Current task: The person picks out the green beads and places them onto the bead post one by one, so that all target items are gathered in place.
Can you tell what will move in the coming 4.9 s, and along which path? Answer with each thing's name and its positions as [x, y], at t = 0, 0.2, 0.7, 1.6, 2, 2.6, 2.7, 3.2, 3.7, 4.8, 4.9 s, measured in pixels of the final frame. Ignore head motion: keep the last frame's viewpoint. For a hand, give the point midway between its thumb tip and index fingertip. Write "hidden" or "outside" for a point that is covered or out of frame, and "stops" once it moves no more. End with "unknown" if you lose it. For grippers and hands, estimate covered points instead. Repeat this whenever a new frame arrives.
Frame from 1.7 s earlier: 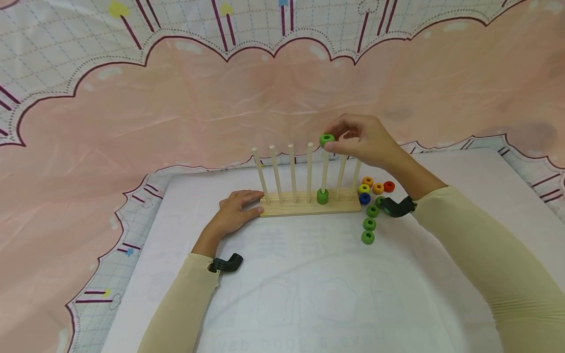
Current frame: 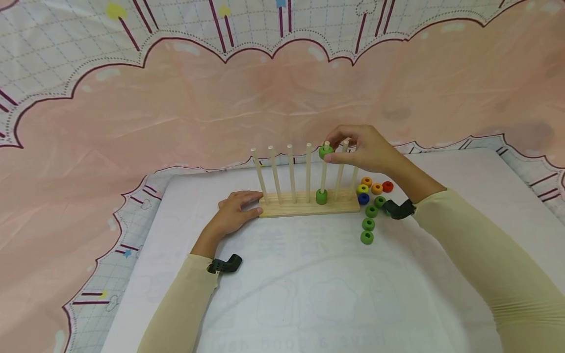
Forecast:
green wooden bead: [326, 152] [326, 152] [322, 190] stops
right hand: [318, 153] [318, 153] [319, 153] [341, 149] [359, 162] [374, 180] [375, 183] [379, 195] [383, 207] [383, 213] [383, 213]

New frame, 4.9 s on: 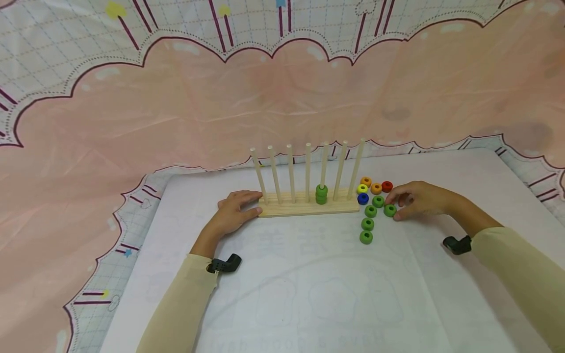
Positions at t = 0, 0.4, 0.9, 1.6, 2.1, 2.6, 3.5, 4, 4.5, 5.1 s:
green wooden bead: [390, 210] [391, 206] [392, 192] [393, 168] [393, 152] [383, 134] [339, 132] [329, 138] [325, 145] [325, 149]
right hand: [382, 212] [383, 207] [384, 195] [385, 170] [386, 155] [374, 136] [331, 133] [323, 140] [319, 148] [319, 151]

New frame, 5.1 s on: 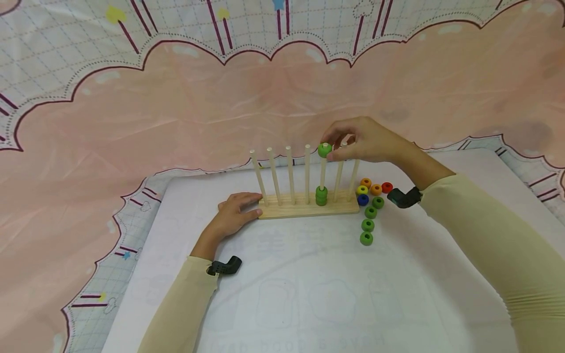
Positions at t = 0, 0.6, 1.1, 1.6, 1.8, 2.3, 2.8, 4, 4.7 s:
green wooden bead: [325, 150] [325, 151] [325, 151] [322, 186] stops
right hand: [319, 152] [318, 153] [318, 153] [322, 150] [328, 152] [354, 159] [370, 179] [373, 202] [373, 203]

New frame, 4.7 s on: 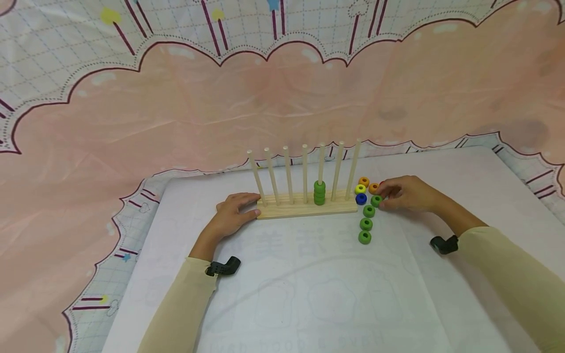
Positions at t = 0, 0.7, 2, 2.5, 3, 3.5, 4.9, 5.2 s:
green wooden bead: [376, 201] [377, 192] [380, 161] [379, 147] [370, 129] [345, 127] [322, 139] [321, 144]
right hand: [371, 202] [371, 193] [376, 164] [372, 149] [364, 131] [340, 128] [317, 141] [316, 146]

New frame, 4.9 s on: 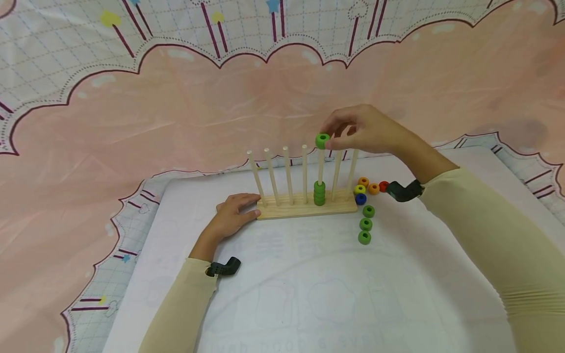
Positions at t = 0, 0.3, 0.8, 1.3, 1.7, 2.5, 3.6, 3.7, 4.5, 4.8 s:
green wooden bead: [322, 140] [321, 145] [322, 148] [322, 148] [321, 155] [320, 183] stops
right hand: [317, 142] [316, 147] [318, 150] [318, 150] [317, 150] [334, 155] [356, 186] [357, 189] [364, 208] [365, 212]

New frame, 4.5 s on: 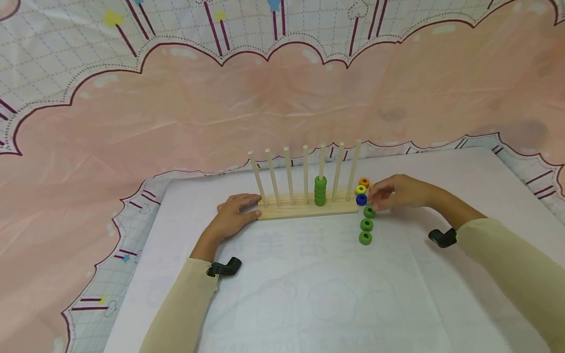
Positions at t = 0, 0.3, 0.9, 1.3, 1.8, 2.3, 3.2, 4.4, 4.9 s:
green wooden bead: [370, 212] [370, 212] [369, 212] [368, 211] [369, 211] [371, 207] [376, 175] [364, 127] [336, 130]
right hand: [364, 206] [365, 209] [365, 212] [363, 213] [363, 213] [365, 207] [368, 177] [358, 128] [330, 131]

